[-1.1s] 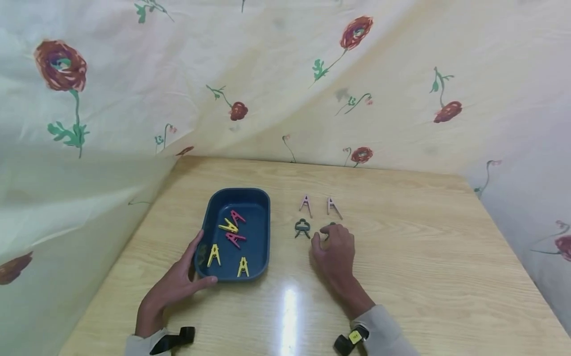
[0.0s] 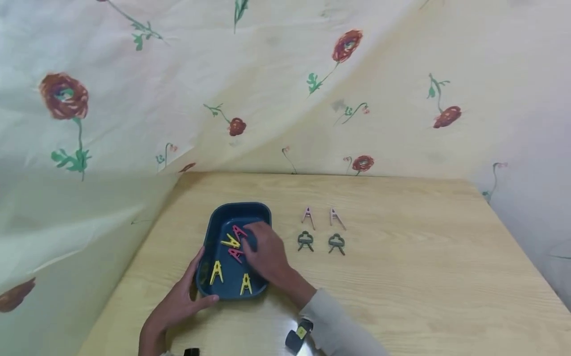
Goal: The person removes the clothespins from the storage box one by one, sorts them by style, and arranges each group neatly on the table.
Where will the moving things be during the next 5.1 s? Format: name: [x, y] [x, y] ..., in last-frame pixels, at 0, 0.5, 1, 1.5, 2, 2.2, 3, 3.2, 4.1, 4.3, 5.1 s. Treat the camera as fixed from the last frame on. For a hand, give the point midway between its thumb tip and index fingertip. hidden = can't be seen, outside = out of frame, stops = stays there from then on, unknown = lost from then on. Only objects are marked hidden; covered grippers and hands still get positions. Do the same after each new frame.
dark pink clothespin: [239, 232] [239, 232] [236, 231] [235, 236] [235, 233] [237, 228] [271, 228] [278, 231] [288, 261] [287, 264] [284, 267]
right hand: [253, 233] [253, 241] [251, 242] [252, 242] [254, 241] [254, 237] [287, 237] [294, 242] [302, 271] [301, 276] [296, 277]

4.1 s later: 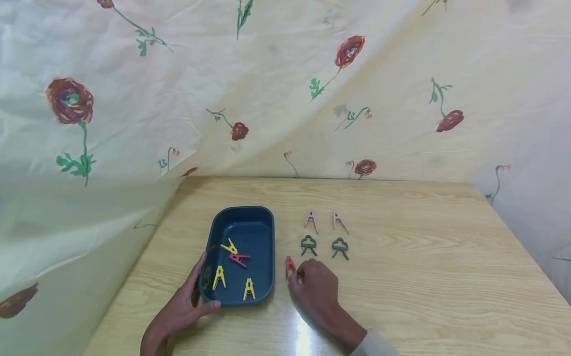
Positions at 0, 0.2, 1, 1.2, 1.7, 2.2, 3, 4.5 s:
yellow clothespin: [249, 288] [249, 288] [249, 288] [249, 288] [249, 288] [248, 290] [247, 294] [235, 272]
right hand: [304, 277] [303, 282] [298, 282] [299, 279] [278, 256] [258, 289] [259, 283] [253, 274]

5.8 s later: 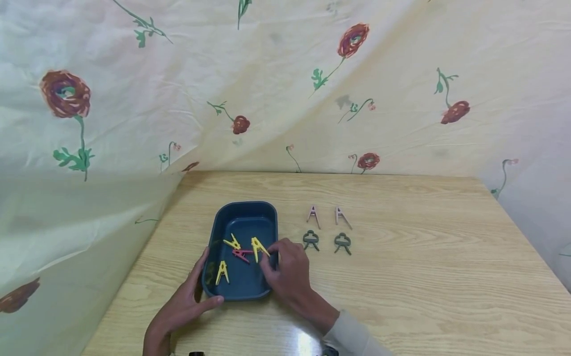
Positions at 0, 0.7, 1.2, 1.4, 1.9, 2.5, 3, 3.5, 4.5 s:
yellow clothespin: [259, 248] [292, 245] [309, 250] [313, 253] [314, 263] [308, 266] stops
right hand: [275, 253] [309, 251] [325, 257] [329, 260] [328, 270] [323, 276] [320, 281] [316, 267] [259, 256]

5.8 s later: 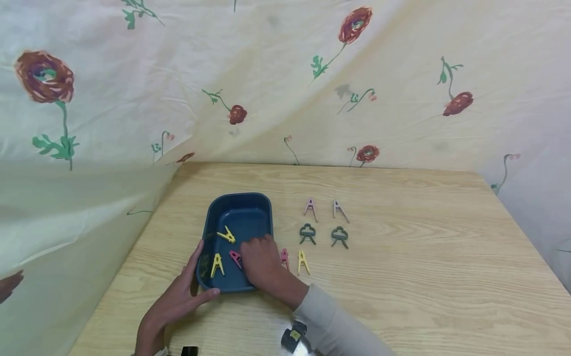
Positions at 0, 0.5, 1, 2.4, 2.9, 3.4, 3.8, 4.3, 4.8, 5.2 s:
dark pink clothespin: [236, 259] [234, 246] [262, 228] [322, 260] stops
right hand: [258, 257] [252, 250] [279, 233] [337, 265] [335, 275] [335, 268] [321, 261] [280, 256] [246, 263] [236, 277]

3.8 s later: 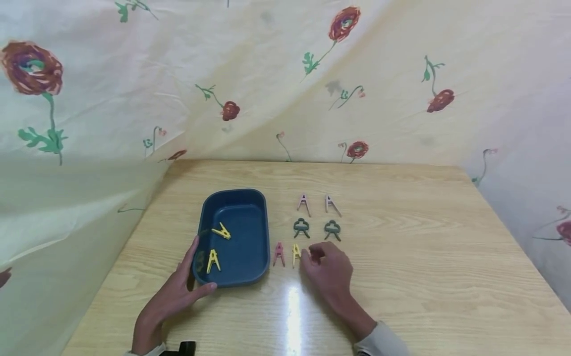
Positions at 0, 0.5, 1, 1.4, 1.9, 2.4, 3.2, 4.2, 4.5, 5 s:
yellow clothespin: [213, 260] [213, 260] [213, 260] [213, 260] [212, 257] [224, 237] [296, 224] [335, 253] stops
right hand: [316, 251] [276, 248] [242, 256] [233, 270] [232, 262] [245, 247] [311, 236] [352, 265] [353, 259] [285, 227]

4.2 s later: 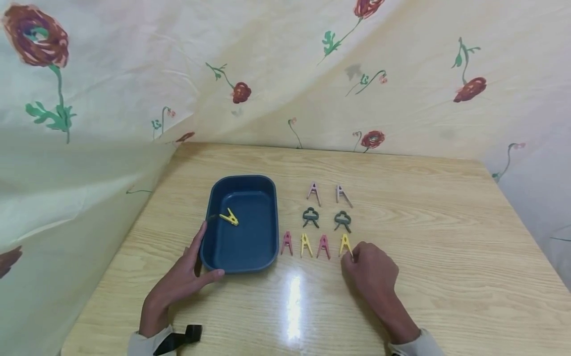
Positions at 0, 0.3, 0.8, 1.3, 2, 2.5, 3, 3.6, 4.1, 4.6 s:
yellow clothespin: [230, 218] [230, 218] [230, 218] [230, 218] [229, 226] [232, 226] [232, 227] [242, 213] [266, 207] [318, 209]
right hand: [362, 257] [364, 253] [297, 217] [247, 211] [240, 227] [250, 228] [255, 224] [261, 212] [286, 208] [336, 213]

